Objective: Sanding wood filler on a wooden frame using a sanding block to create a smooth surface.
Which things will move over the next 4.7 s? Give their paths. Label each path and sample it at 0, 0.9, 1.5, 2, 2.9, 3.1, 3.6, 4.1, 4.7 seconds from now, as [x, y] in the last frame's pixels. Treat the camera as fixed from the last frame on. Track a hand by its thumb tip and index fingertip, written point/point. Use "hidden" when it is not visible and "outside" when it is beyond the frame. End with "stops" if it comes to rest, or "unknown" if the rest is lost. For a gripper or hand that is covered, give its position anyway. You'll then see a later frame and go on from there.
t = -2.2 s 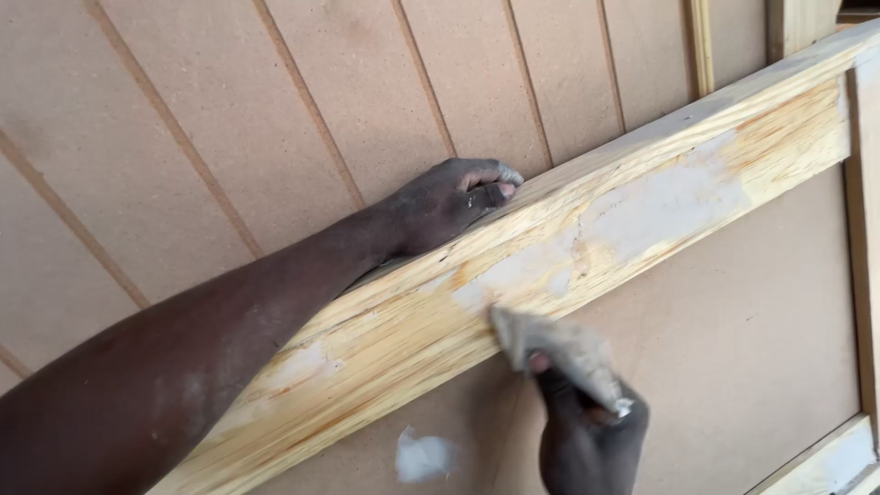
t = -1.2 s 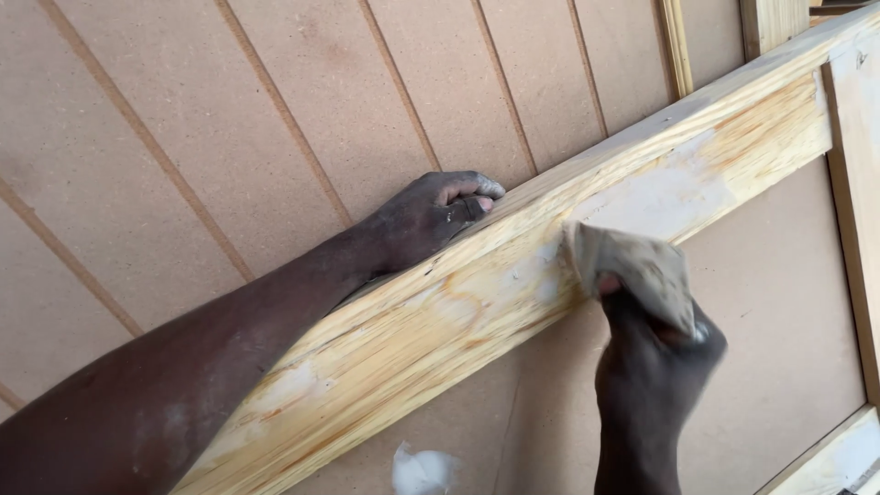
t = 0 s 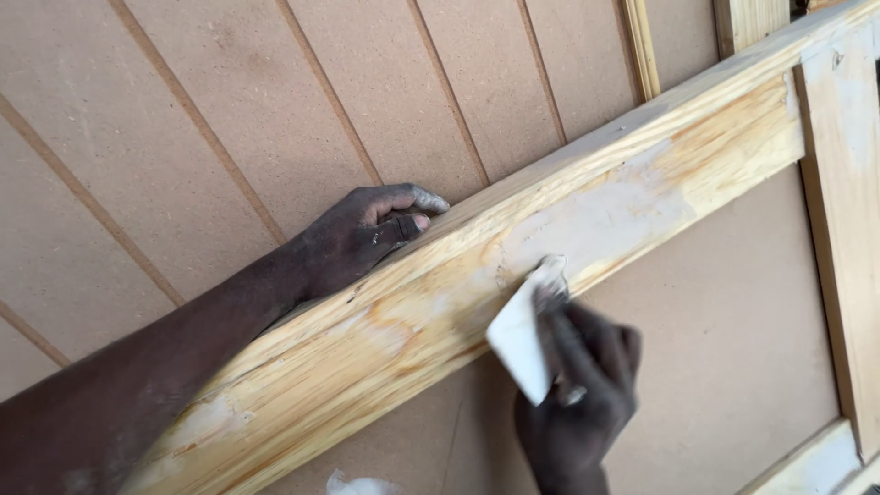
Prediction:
flat off-white filler spreader: [529, 327] [629, 331] [648, 322] [593, 328] [606, 307] [536, 366] [633, 333] [489, 345] [422, 343]
right hand: [547, 335]/[545, 303] [590, 329]/[584, 326] [598, 321]/[599, 318] [566, 334]/[560, 346] [593, 298]/[587, 269] [541, 351]/[522, 319] [607, 331]/[612, 321] [462, 349]/[527, 296] [393, 347]/[446, 304]

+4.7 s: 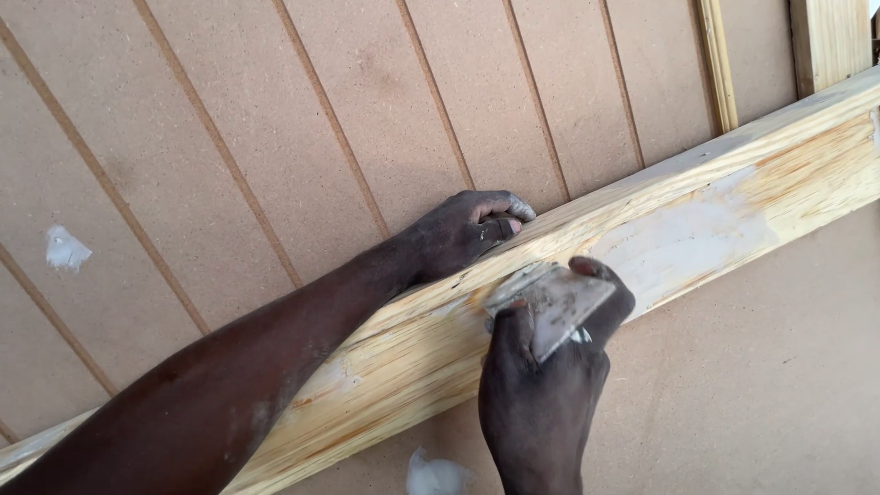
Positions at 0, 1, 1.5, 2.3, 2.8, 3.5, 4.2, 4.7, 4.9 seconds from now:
flat off-white filler spreader: [553, 305] [608, 278] [672, 303] [630, 317] [630, 327] [566, 382] [683, 316] [710, 236] [707, 231]
left hand: [522, 223]/[534, 223] [524, 228]/[534, 225] [524, 226]/[534, 226] [520, 230]/[532, 224] [520, 228]/[532, 226] [515, 229]/[528, 225] [527, 225]/[538, 220] [550, 223]/[557, 221] [554, 226]/[562, 229]
right hand: [528, 306]/[574, 274] [587, 287]/[614, 246] [642, 296]/[680, 257] [608, 307]/[603, 286] [604, 316]/[609, 294] [537, 366]/[548, 340] [654, 304]/[664, 282] [707, 256]/[730, 201] [677, 238]/[704, 193]

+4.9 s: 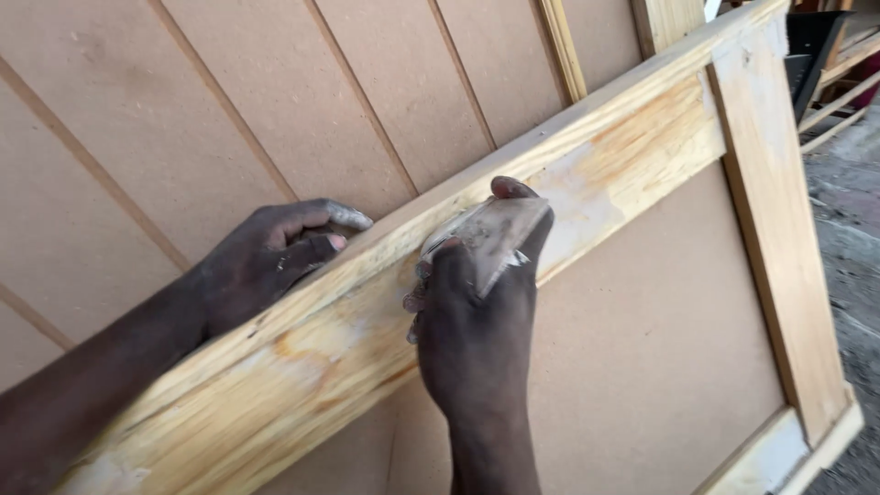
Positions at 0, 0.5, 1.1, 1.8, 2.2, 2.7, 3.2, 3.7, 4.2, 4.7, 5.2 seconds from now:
flat off-white filler spreader: [491, 239] [553, 253] [560, 163] [577, 213] [599, 225] [493, 272] [512, 279] [571, 281] [587, 253] [627, 156] [615, 201]
left hand: [349, 243]/[374, 239] [342, 237]/[369, 229] [343, 220]/[368, 216] [355, 223]/[378, 223] [346, 228]/[371, 226] [343, 230]/[368, 221] [339, 232]/[367, 227] [335, 232]/[361, 225] [349, 229]/[373, 225] [355, 219]/[374, 210] [349, 222]/[369, 212]
right hand: [457, 252]/[486, 193] [525, 246]/[548, 209] [527, 170]/[542, 155] [547, 214]/[525, 209] [582, 221]/[572, 203] [463, 262]/[439, 259] [489, 276]/[479, 257] [545, 272]/[529, 251] [561, 252]/[555, 232] [583, 168]/[564, 175] [591, 178]/[618, 185]

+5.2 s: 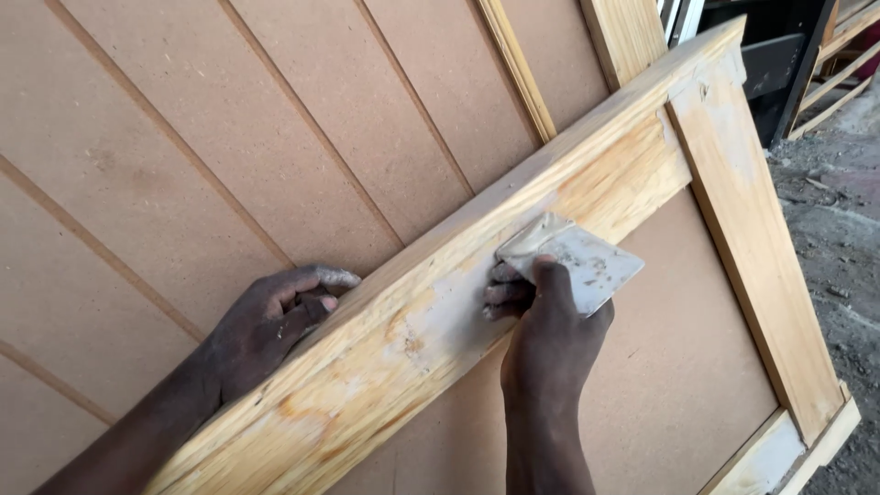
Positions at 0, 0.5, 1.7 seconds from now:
flat off-white filler spreader: [571, 261] [629, 387] outside
left hand: [336, 293]/[355, 277] [326, 294]/[342, 294] [305, 309]/[326, 309]
right hand: [545, 245]/[575, 242] [616, 383]/[604, 368] outside

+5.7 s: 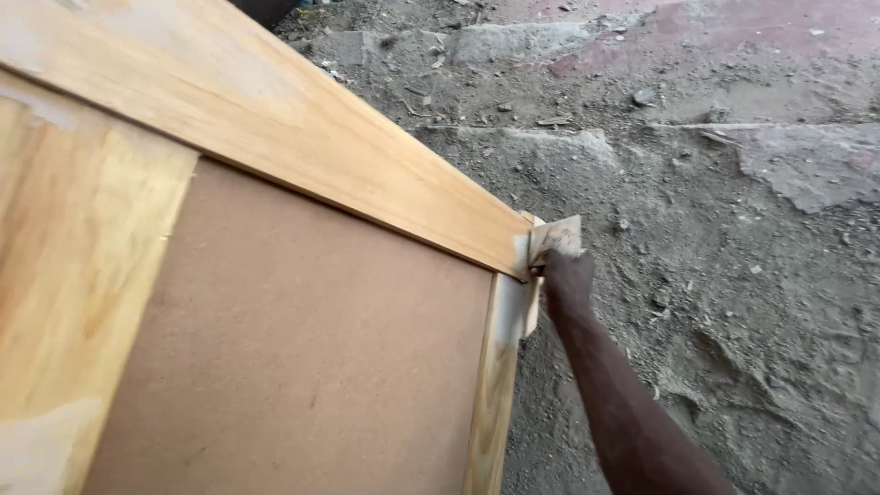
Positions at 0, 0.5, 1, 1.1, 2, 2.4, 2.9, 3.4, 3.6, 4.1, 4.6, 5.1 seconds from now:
flat off-white filler spreader: [554, 241] [468, 313] outside outside outside outside outside outside outside outside outside outside
right hand: [547, 257]/[552, 258] [449, 311]/[472, 275] outside outside outside outside outside outside outside unknown

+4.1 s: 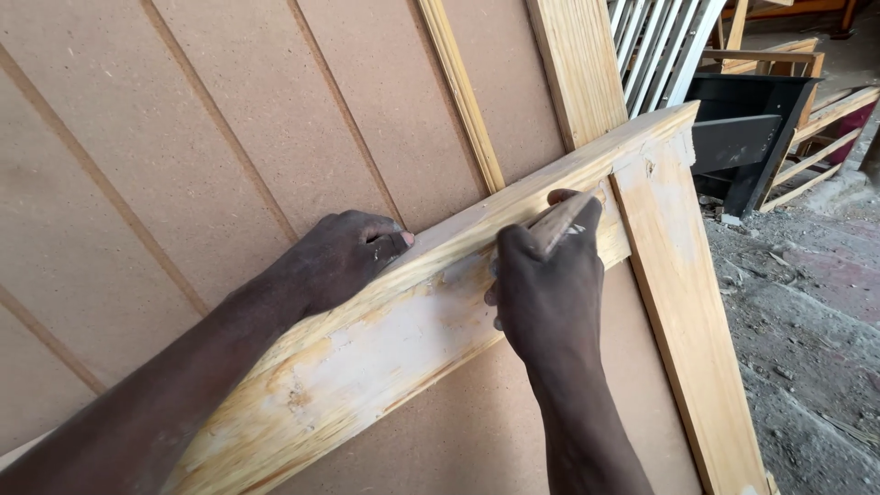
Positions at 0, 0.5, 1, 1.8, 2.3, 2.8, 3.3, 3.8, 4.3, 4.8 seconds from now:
flat off-white filler spreader: [555, 226] [613, 306] [626, 288] [560, 279] [578, 262] [617, 270] [627, 224] [656, 227] [664, 209] [662, 220]
right hand: [516, 239]/[544, 205] [594, 274]/[629, 256] [628, 291]/[603, 282] [555, 288]/[546, 286] [567, 268]/[569, 258] [625, 265]/[620, 264] [628, 213]/[632, 191] [657, 212]/[660, 212] [664, 197]/[674, 191] [664, 208]/[673, 210]

